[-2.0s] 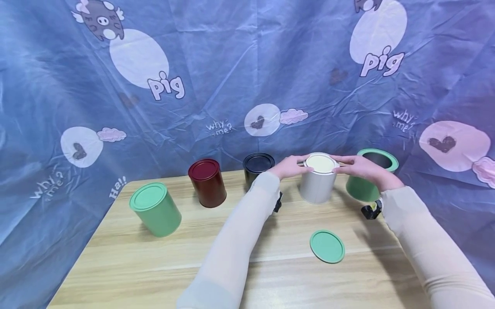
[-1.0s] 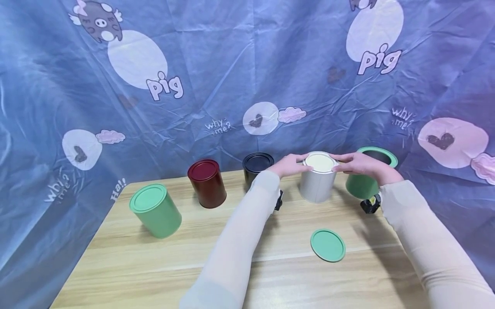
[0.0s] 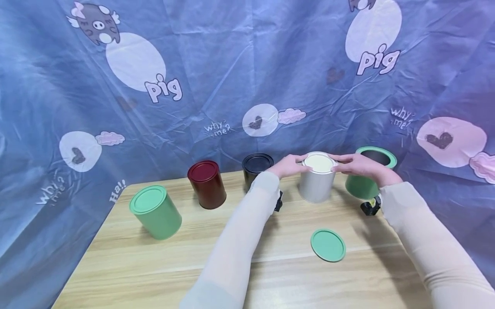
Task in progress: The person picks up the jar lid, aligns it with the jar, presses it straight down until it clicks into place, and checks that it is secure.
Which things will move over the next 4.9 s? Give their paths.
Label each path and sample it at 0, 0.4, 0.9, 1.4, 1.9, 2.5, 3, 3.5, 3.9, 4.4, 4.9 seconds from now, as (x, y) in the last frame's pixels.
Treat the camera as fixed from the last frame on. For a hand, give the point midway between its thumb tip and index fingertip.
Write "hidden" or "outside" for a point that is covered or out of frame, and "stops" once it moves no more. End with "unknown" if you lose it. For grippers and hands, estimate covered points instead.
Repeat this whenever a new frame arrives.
left hand: (317, 162) (316, 161) (315, 161) (314, 160) (312, 156) (311, 160) (312, 182) (317, 204) (326, 225) (329, 239) (329, 244)
right hand: (336, 163) (336, 162) (334, 161) (333, 160) (338, 155) (340, 164) (349, 184) (356, 205) (352, 228) (349, 244) (346, 248)

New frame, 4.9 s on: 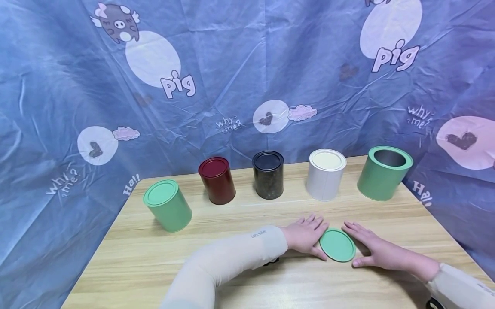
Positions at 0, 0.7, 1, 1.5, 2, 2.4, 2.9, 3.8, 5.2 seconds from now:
green round lid: (337, 245) (337, 245) (337, 245) (338, 245) (338, 243) (340, 236) (349, 228) (374, 198) (398, 151)
left hand: (336, 243) (335, 244) (335, 244) (335, 244) (336, 243) (337, 239) (347, 229) (369, 196) (395, 149)
right hand: (353, 248) (352, 247) (353, 247) (353, 248) (354, 247) (355, 239) (365, 230) (392, 200) (419, 150)

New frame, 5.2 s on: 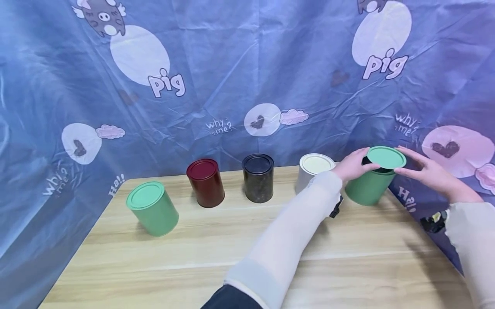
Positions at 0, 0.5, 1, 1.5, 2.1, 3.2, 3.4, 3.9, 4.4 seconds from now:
green round lid: (386, 157) (388, 156) (383, 159) (381, 162) (379, 163) stops
right hand: (406, 157) (406, 157) (401, 161) (398, 162) (397, 163) stops

